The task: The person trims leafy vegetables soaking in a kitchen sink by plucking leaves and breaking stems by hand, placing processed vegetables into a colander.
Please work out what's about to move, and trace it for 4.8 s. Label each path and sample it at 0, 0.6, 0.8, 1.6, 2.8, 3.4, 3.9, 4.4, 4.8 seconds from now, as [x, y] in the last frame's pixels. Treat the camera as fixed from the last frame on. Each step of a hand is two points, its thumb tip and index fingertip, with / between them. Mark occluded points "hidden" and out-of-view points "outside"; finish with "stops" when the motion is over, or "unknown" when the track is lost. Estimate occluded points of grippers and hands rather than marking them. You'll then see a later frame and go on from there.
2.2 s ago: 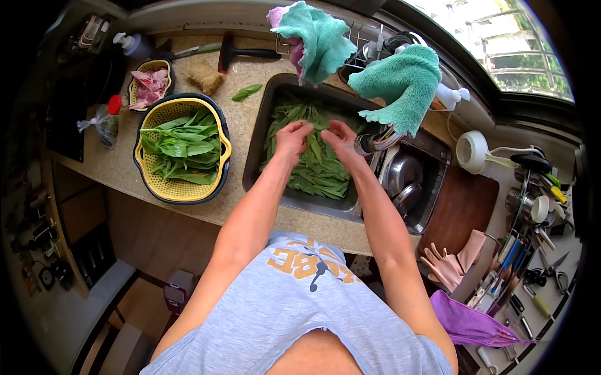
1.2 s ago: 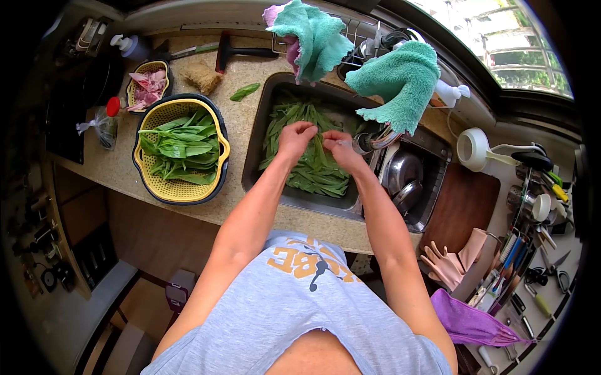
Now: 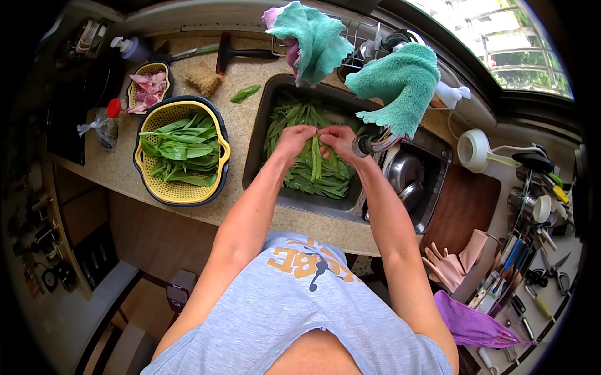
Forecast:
bunch of green leafy stems: [316, 157] [313, 148] [311, 144] [316, 149] [321, 153] [321, 153] [321, 154] [319, 158] [319, 160]
left hand: [314, 128]/[318, 131] [303, 125]/[308, 126] [301, 123]/[303, 121] [315, 139]/[314, 127] [318, 142]/[316, 132] [322, 148]/[320, 134] [317, 144]/[313, 130] [319, 142]/[316, 133] [320, 141]/[318, 138]
right hand: [320, 135]/[316, 135] [327, 141]/[323, 138] [335, 139]/[337, 130] [325, 140]/[323, 138] [320, 141]/[321, 141] [321, 139]/[321, 140] stops

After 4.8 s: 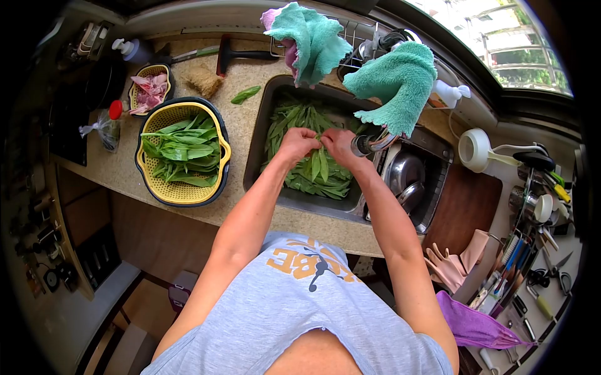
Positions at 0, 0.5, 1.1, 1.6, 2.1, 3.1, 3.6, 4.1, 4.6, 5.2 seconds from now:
bunch of green leafy stems: [319, 160] [312, 151] [304, 141] [314, 146] [318, 149] [321, 138] [314, 149] [313, 150] stops
left hand: [320, 142]/[318, 139] [301, 130]/[304, 131] [291, 125]/[293, 123] [310, 136]/[308, 130] [320, 137]/[319, 134] [312, 150]/[307, 143] [310, 141]/[309, 133] [312, 134]/[314, 134] [309, 138]/[313, 139] [307, 139]/[316, 143]
right hand: [324, 141]/[325, 137] [326, 139]/[326, 134] [330, 141]/[329, 137] [321, 139]/[322, 136] [327, 140]/[328, 138] [335, 124]/[330, 126] [322, 140]/[322, 138] [318, 146]/[317, 142] stops

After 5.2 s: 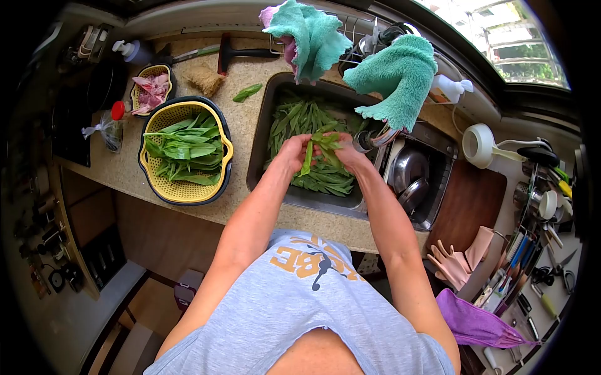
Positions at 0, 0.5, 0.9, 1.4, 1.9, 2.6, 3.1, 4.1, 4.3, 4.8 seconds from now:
bunch of green leafy stems: [320, 148] [320, 141] [319, 137] [318, 137] [320, 136] [314, 131] [309, 124] [314, 148] [311, 154] [192, 138]
left hand: [309, 136]/[318, 139] [305, 132]/[312, 136] [302, 129]/[309, 134] [306, 129]/[313, 133] [306, 132]/[316, 136] [294, 129]/[304, 130] [288, 127]/[300, 126] [295, 131]/[296, 131] [295, 138]/[292, 136] [169, 136]/[170, 136]
right hand: [321, 138]/[319, 138] [316, 144]/[318, 136] [315, 142]/[314, 139] [314, 139]/[316, 137] [313, 139]/[315, 135] [322, 146]/[319, 135] [324, 140]/[318, 133] [315, 129]/[316, 125] [320, 137]/[321, 132] [329, 136]/[327, 127]

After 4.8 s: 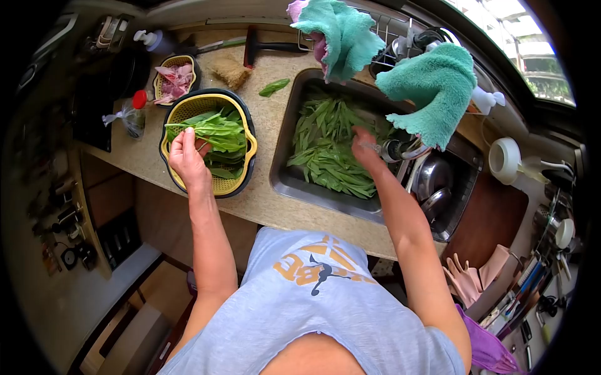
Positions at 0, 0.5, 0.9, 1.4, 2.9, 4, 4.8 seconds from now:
sprig of green leaves: hidden hidden [320, 161] hidden [329, 154] [351, 159] [346, 150]
left hand: [190, 129]/[192, 129] [271, 134]/[271, 124] [302, 150]/[305, 144] [385, 145]/[387, 133] [327, 125]/[332, 127] [350, 140]/[349, 134] [338, 133]/[338, 130]
right hand: [356, 137]/[354, 127] [335, 159]/[337, 152] [325, 161]/[327, 158] [382, 140]/[382, 135] [357, 139]/[355, 135] [351, 143]/[354, 144] [352, 142]/[350, 137]

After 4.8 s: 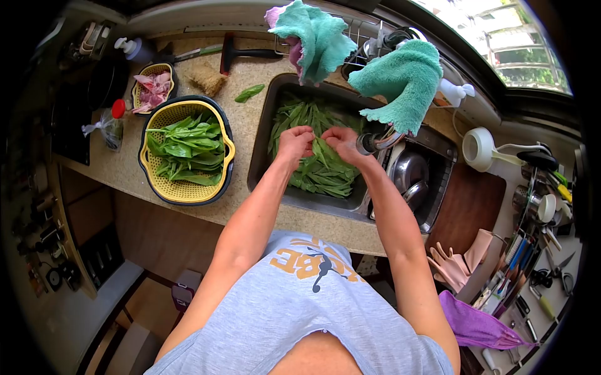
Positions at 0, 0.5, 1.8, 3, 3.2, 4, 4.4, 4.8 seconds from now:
sprig of green leaves: [321, 150] [328, 150] [317, 156] [312, 159] [318, 161] [319, 145] [314, 144] [293, 129]
left hand: [313, 134]/[313, 131] [319, 134]/[320, 132] [320, 136]/[320, 135] [316, 134]/[318, 135] [318, 137]/[320, 137] [311, 165]/[308, 153] [317, 148]/[316, 134] [278, 131]/[278, 129]

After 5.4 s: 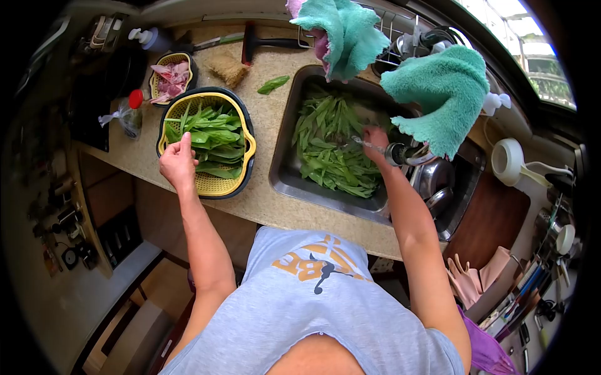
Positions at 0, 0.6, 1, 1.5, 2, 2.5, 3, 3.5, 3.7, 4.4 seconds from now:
sprig of green leaves: hidden [354, 147] [359, 157] [371, 149] [347, 138] [361, 159] [348, 156] [359, 153] [351, 158] [346, 160]
left hand: [187, 136]/[187, 145] [332, 150]/[335, 147] [349, 148]/[344, 137] [360, 141]/[355, 137] [339, 143]/[337, 141] [357, 146]/[357, 144] [346, 137]/[347, 136] [351, 140]/[349, 140] [351, 142]/[349, 140] [349, 144]/[351, 146]
right hand: [366, 132]/[366, 123] [354, 157]/[356, 148] [367, 165]/[371, 159] [367, 147]/[374, 132] [355, 125]/[360, 119] [363, 139]/[363, 139] [350, 149]/[350, 141] [360, 139]/[358, 140] [361, 132]/[359, 137] [352, 144]/[353, 145]

